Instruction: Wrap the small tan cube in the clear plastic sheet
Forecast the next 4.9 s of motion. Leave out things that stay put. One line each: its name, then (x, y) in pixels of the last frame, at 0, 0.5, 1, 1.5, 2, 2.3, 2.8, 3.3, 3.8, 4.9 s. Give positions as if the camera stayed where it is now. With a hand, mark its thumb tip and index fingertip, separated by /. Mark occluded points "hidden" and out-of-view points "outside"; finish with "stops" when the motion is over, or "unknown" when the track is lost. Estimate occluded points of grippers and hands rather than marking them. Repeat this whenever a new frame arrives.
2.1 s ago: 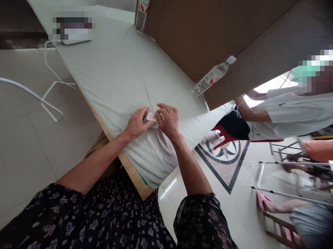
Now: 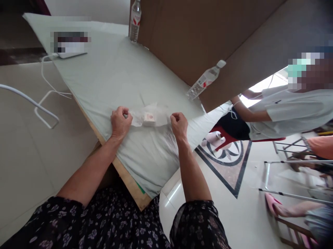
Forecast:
small tan cube: (149, 119) (149, 119) (149, 119) (149, 119) (181, 121) (186, 122) (186, 122) (183, 123) (174, 121) (147, 118)
left hand: (128, 115)/(128, 112) (140, 121)/(140, 113) (134, 112)/(136, 109) (134, 126)/(138, 122) (133, 127)/(138, 123) (133, 127)/(138, 122) (139, 123)/(143, 119) (143, 133)/(146, 118) (140, 130)/(142, 115) (141, 130)/(143, 114)
right hand: (172, 116)/(171, 116) (158, 116)/(163, 107) (159, 137)/(155, 139) (155, 122)/(154, 114) (178, 123)/(183, 117) (165, 125)/(166, 118) (148, 136)/(150, 123) (176, 124)/(179, 116) (171, 123)/(176, 113) (148, 124)/(148, 110)

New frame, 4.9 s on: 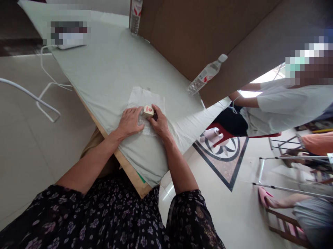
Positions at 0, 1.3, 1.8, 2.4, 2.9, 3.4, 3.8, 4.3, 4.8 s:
small tan cube: (148, 112) (148, 112) (149, 112) (148, 112) (148, 112) (148, 112) (148, 118) (148, 120) (145, 119)
left hand: (142, 124)/(143, 108) (143, 124)/(143, 108) (142, 124)/(143, 107) (139, 120)/(140, 104) (139, 128)/(143, 122) (146, 108)/(145, 109) (146, 114)/(144, 114) (146, 115)/(144, 115) (135, 114)/(136, 108)
right hand: (148, 118)/(149, 104) (148, 118)/(150, 105) (148, 118)/(148, 106) (149, 132)/(149, 119) (157, 124)/(153, 125) (154, 109)/(155, 112) (154, 115)/(155, 116) (164, 115)/(161, 113) (146, 122)/(143, 117)

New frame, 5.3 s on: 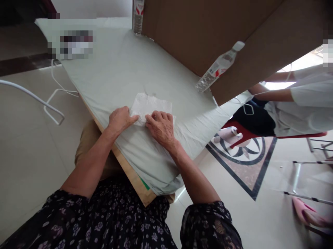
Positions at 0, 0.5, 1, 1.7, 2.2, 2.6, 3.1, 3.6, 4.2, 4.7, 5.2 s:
small tan cube: (148, 120) hidden hidden (156, 120) hidden hidden hidden hidden hidden hidden (151, 121)
translucent plastic sheet: (151, 110) (157, 109) (158, 110) (161, 113) (158, 111) (157, 110) (156, 108) (155, 110) (156, 110) (154, 114) (154, 119)
left hand: (136, 116)/(129, 114) (144, 115)/(142, 116) (146, 122)/(152, 118) (150, 121)/(155, 121) (151, 121)/(155, 122) (151, 123)/(156, 112) (153, 119)/(150, 118) (152, 120)/(150, 118) (152, 121)/(157, 114) (152, 120)/(150, 104) (149, 119)/(151, 113)
right hand: (147, 122)/(146, 119) (148, 122)/(147, 113) (151, 125)/(149, 117) (161, 118)/(173, 110) (157, 113)/(167, 102) (156, 115)/(160, 103) (156, 123)/(150, 105) (156, 107)/(161, 106) (156, 108)/(160, 111) (154, 112)/(151, 115) (152, 119)/(152, 115)

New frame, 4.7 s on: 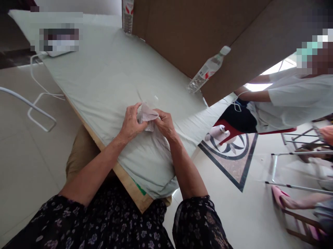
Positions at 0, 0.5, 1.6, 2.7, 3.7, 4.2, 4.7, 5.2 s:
translucent plastic sheet: (148, 116) (147, 121) (146, 118) (145, 122) (145, 120) (145, 119) (144, 122) (143, 124)
left hand: (146, 122)/(143, 106) (143, 121)/(145, 115) (148, 122)/(140, 112) (149, 125)/(147, 114) (147, 121)/(140, 103) (145, 123)/(145, 109) (145, 122)/(145, 117) (145, 115)/(144, 118)
right hand: (148, 114)/(145, 117) (146, 121)/(146, 117) (154, 117)/(152, 116) (147, 116)/(144, 120) (143, 126)/(145, 116) (144, 123)/(146, 110) (142, 111)/(144, 112) (147, 119)/(143, 117)

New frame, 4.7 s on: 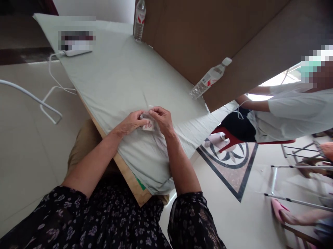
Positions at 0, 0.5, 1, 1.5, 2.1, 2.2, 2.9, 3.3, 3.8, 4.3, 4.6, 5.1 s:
translucent plastic sheet: (148, 121) (147, 123) (148, 123) (146, 121) (146, 121) (146, 121) (147, 121) (147, 120) (151, 116) (154, 112) (154, 117) (155, 115)
left hand: (149, 122)/(149, 116) (150, 114)/(148, 118) (149, 114)/(149, 118) (139, 103)/(141, 108) (139, 108)/(141, 108) (138, 110)/(140, 108) (141, 116)/(144, 111) (143, 117)/(145, 112) (149, 123)/(146, 107) (150, 122)/(149, 114) (147, 121)/(149, 114) (147, 121)/(148, 113)
right hand: (148, 110)/(148, 112) (151, 119)/(148, 117) (152, 127)/(151, 121) (157, 128)/(158, 123) (158, 127)/(158, 123) (159, 127)/(159, 124) (150, 120)/(147, 119) (152, 113)/(149, 115) (158, 99)/(156, 100) (163, 83)/(162, 88) (161, 101)/(164, 103) (163, 115)/(162, 118)

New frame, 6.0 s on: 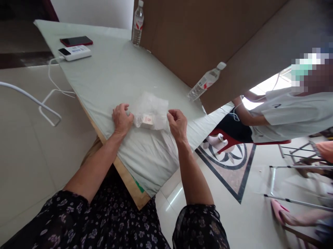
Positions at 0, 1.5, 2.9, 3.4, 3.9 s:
small tan cube: (148, 121) (147, 122) (181, 127) stops
translucent plastic sheet: (151, 112) (151, 120) (147, 122) stops
left hand: (129, 115)/(129, 108) (139, 124)/(131, 124) (136, 139)/(138, 120) (141, 135)/(146, 128) (138, 136)/(144, 120)
right hand: (168, 114)/(167, 112) (152, 126)/(152, 118) (150, 128)/(152, 120) (150, 130)/(153, 122) (177, 128)/(183, 123)

